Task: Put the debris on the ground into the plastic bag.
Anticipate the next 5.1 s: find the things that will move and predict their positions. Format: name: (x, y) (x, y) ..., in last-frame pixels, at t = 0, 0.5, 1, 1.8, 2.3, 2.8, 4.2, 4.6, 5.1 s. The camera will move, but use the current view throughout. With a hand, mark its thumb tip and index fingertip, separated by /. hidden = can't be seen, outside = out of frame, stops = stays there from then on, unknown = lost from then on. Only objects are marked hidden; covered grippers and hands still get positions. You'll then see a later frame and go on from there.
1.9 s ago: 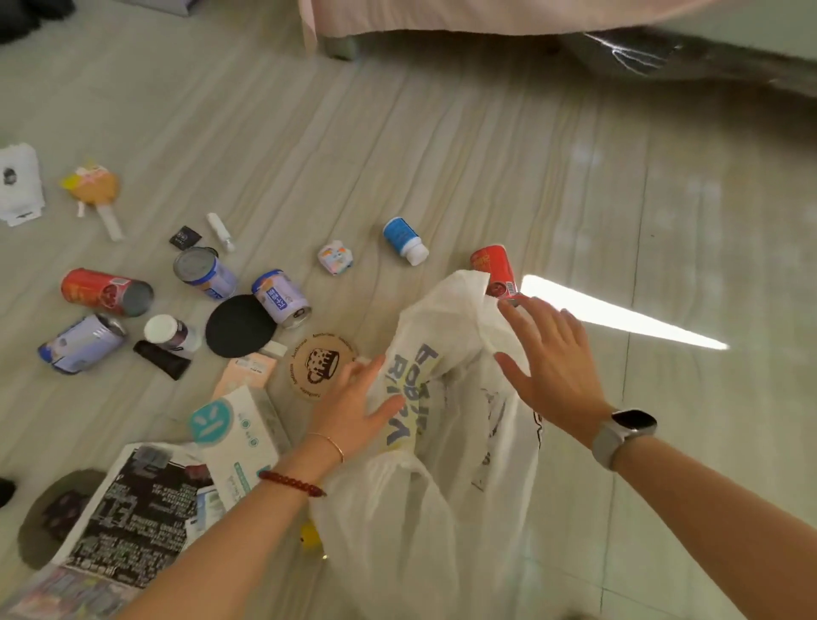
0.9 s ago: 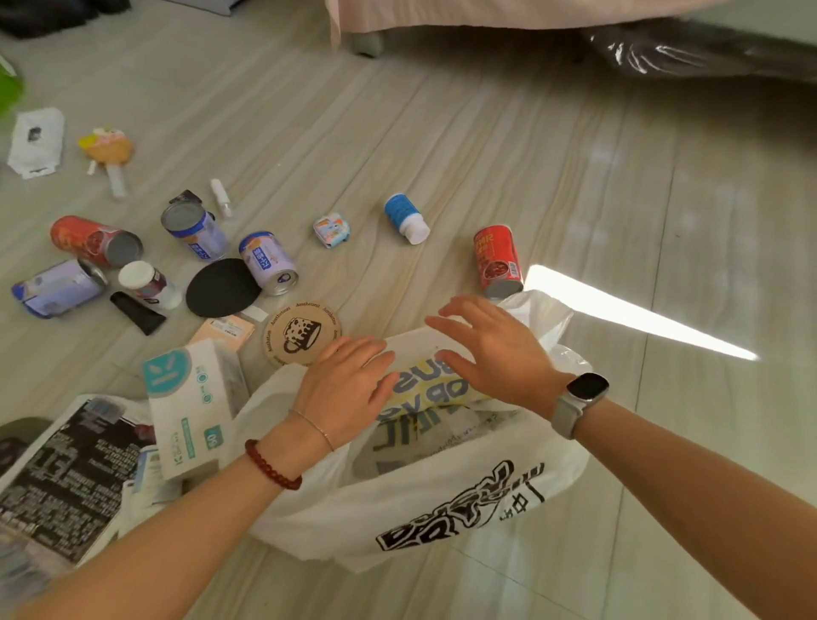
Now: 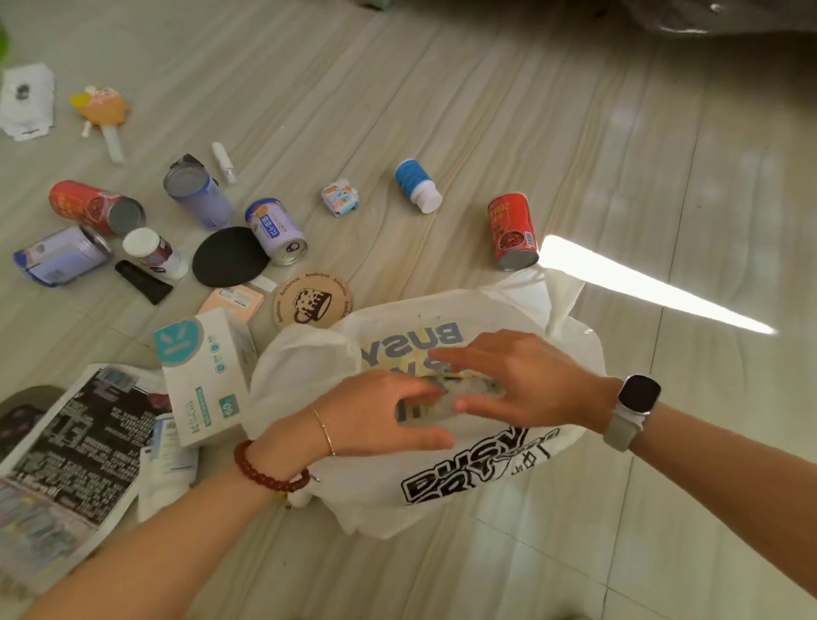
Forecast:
white printed plastic bag: (428, 396) (414, 314) (427, 334) (448, 399) (434, 428) (440, 434) (434, 365) (446, 352) (451, 350)
left hand: (459, 440)/(452, 388) (382, 314)/(390, 327) (394, 381)/(398, 363) (355, 304)/(336, 262) (367, 314)/(368, 322) (349, 287)/(362, 290) (380, 362)/(376, 289) (391, 378)/(382, 322) (360, 335)/(365, 328)
right hand: (448, 395)/(432, 350) (468, 373)/(453, 350) (489, 298)/(502, 245) (458, 305)/(473, 238) (455, 264)/(455, 248) (491, 263)/(492, 255) (509, 347)/(488, 324) (440, 445)/(419, 377) (439, 365)/(431, 360)

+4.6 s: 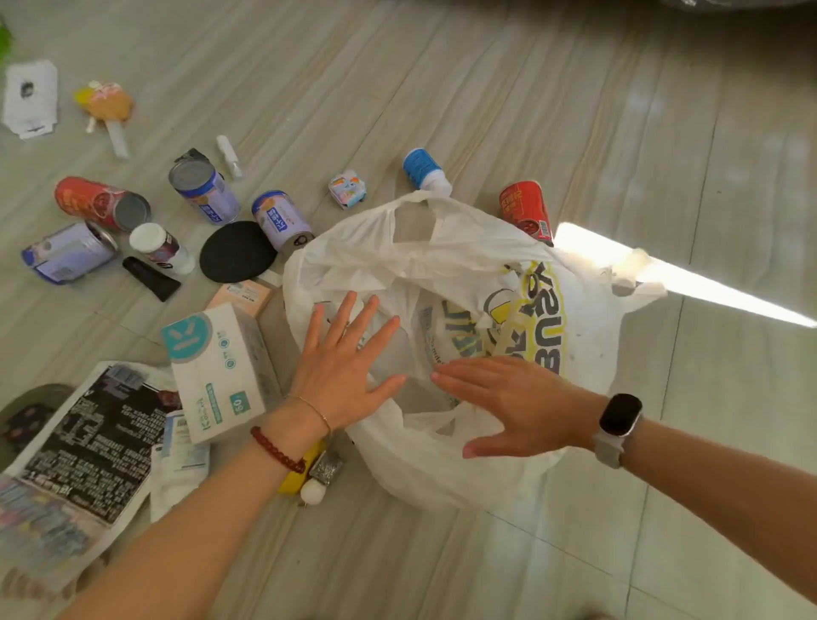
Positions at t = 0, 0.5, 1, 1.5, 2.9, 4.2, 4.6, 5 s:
white printed plastic bag: (460, 345) (465, 343) (479, 333) (479, 333) (455, 346) (474, 365) (472, 346) (472, 273)
white and teal carton: (220, 371) (220, 371) (210, 367) (211, 374) (426, 269) (437, 330) (464, 281) (464, 281)
small yellow toy: (300, 470) (300, 470) (300, 470) (315, 483) (488, 259) stops
left hand: (405, 373)/(394, 315) (374, 328)/(378, 321) (252, 372)/(180, 355) (251, 380)/(188, 357) (438, 320)/(399, 236) (352, 252)/(343, 254) (395, 371)/(383, 330) (391, 340)/(370, 312)
right hand: (458, 441)/(434, 371) (455, 359)/(446, 353) (291, 513)/(273, 450) (326, 486)/(317, 473) (486, 406)/(476, 395) (439, 336)/(408, 310) (461, 488)/(408, 416) (547, 352)/(487, 317)

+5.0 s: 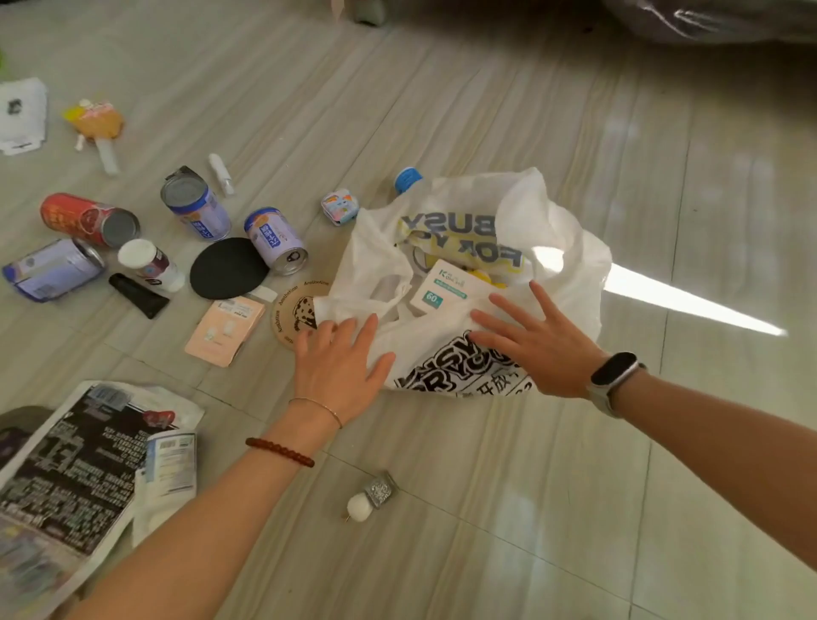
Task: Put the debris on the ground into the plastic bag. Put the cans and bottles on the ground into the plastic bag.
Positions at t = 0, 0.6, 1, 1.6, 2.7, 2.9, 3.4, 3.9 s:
small glitter bottle with white cap: (371, 496) (354, 507) (402, 387) hidden hidden hidden hidden hidden
white squeeze tube: (166, 482) (174, 464) (206, 420) (421, 300) (410, 338) stops
lavender drink can: hidden hidden hidden hidden outside outside outside (678, 502)
left hand: (386, 354)/(364, 327) (208, 472)/(141, 445) (224, 446)/(183, 403) (439, 308)/(423, 257) (520, 408)/(521, 370) (610, 513)/(611, 466) (605, 561)/(638, 517) (667, 454)/(654, 456)
right hand: (540, 365)/(481, 331) (396, 525)/(364, 511) (385, 403)/(375, 357) (505, 252)/(499, 229) (582, 363)/(570, 334) (712, 468)/(706, 435) outside (722, 528)/(728, 490)

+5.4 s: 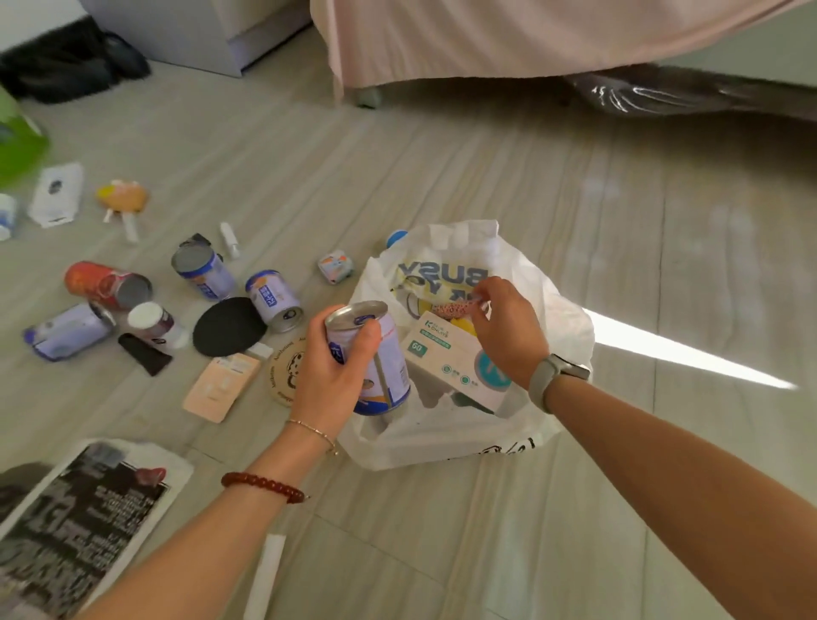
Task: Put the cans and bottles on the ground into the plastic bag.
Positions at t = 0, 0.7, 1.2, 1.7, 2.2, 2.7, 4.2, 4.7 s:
white printed plastic bag: (466, 352) (449, 368) (459, 354) (461, 350) (466, 351) (466, 351) (466, 351) (470, 373)
lavender drink can: (369, 358) (495, 294) (521, 297) (544, 328) (527, 327) (527, 327) (527, 327) hidden
long yellow box: hidden hidden hidden hidden hidden hidden (448, 400) (475, 441)
slim white stick pack: (264, 577) (264, 577) (264, 577) (264, 577) (264, 577) (264, 577) (529, 363) (562, 442)
left hand: (382, 321)/(356, 305) (513, 322)/(496, 267) (531, 311)/(510, 267) (556, 330)/(540, 286) (503, 379)/(495, 351) (437, 469)/(448, 455) (463, 398)/(441, 356) (476, 442)/(473, 421)
right hand: (472, 299)/(471, 292) (566, 332)/(582, 325) (609, 282)/(599, 281) (623, 286)/(612, 289) (552, 322)/(543, 286) (494, 422)/(478, 403) (540, 366)/(533, 343) (544, 448)/(544, 433)

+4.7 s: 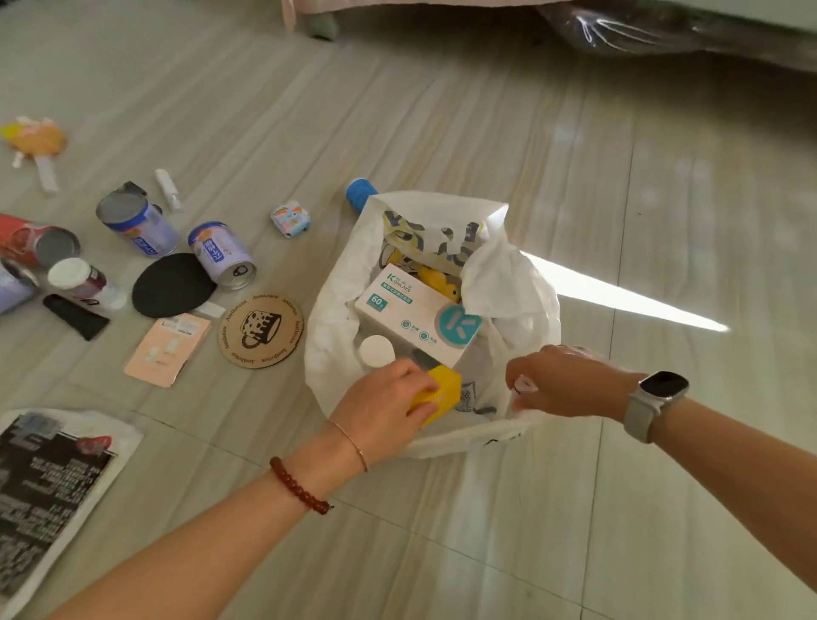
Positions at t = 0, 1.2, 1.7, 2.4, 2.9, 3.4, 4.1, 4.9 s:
white printed plastic bag: (431, 326) (262, 365) (262, 365) (262, 365) (262, 365) (262, 365) (421, 330) (433, 331)
long yellow box: (437, 394) (394, 386) stops
slim white stick pack: (521, 390) hidden hidden hidden hidden (467, 369) stops
black and white snack pouch: (49, 496) outside outside (106, 504) (233, 310) (432, 273) stops
beige hair claw clip: hidden outside outside outside (160, 347) (340, 281) (410, 264) (508, 295)
left hand: (436, 394)/(434, 374) outside (63, 567)/(77, 536) outside (115, 308)/(117, 326) (352, 256)/(352, 263) (417, 270)/(406, 225) (417, 288)/(416, 263)
right hand: (504, 397)/(504, 383) (86, 438)/(118, 409) (76, 442)/(103, 387) (85, 481)/(106, 446) (258, 238)/(276, 237) (456, 234)/(459, 234) (512, 273)/(515, 238) (519, 355)/(509, 306)

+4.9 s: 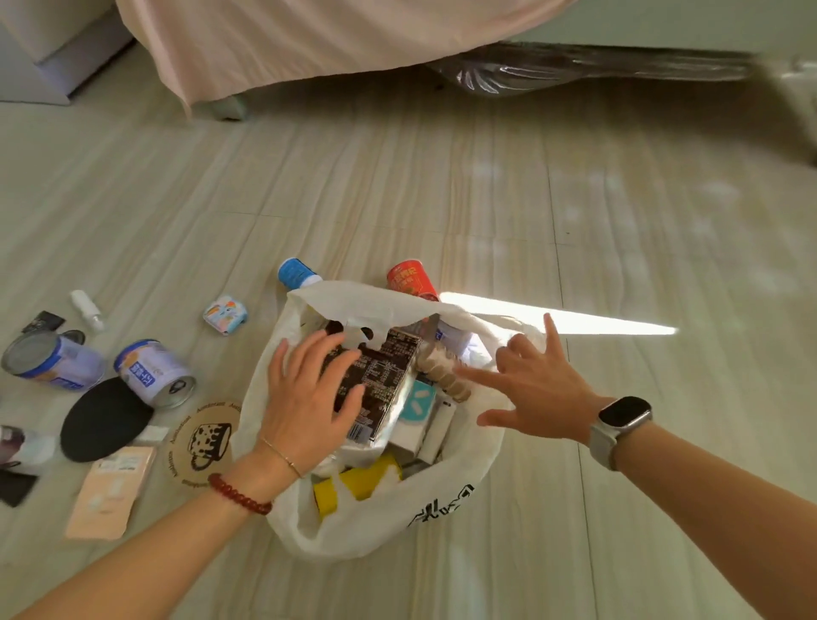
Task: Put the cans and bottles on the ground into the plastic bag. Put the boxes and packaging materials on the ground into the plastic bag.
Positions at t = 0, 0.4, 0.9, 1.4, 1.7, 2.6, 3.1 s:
white printed plastic bag: (383, 422) (386, 409) (367, 393) (379, 384) (382, 399) (340, 388) (340, 388)
flat peach packet: (111, 492) (111, 492) (111, 492) (111, 492) (111, 492) (114, 481) (74, 504)
round cork coaster with mug print: (207, 444) (207, 444) (207, 444) (207, 444) (207, 444) (198, 450) (169, 479)
left hand: (356, 382)/(352, 353) (259, 357)/(256, 374) (275, 358)/(224, 300) (244, 361)/(237, 334) (325, 442)/(313, 427) (124, 493)/(64, 495) (65, 518)/(49, 512)
right hand: (476, 424)/(457, 371) (508, 311)/(507, 318) (358, 376)/(354, 343) (359, 467)/(375, 433) (378, 477)/(403, 474) (197, 439)/(211, 400) (185, 435)/(186, 427)

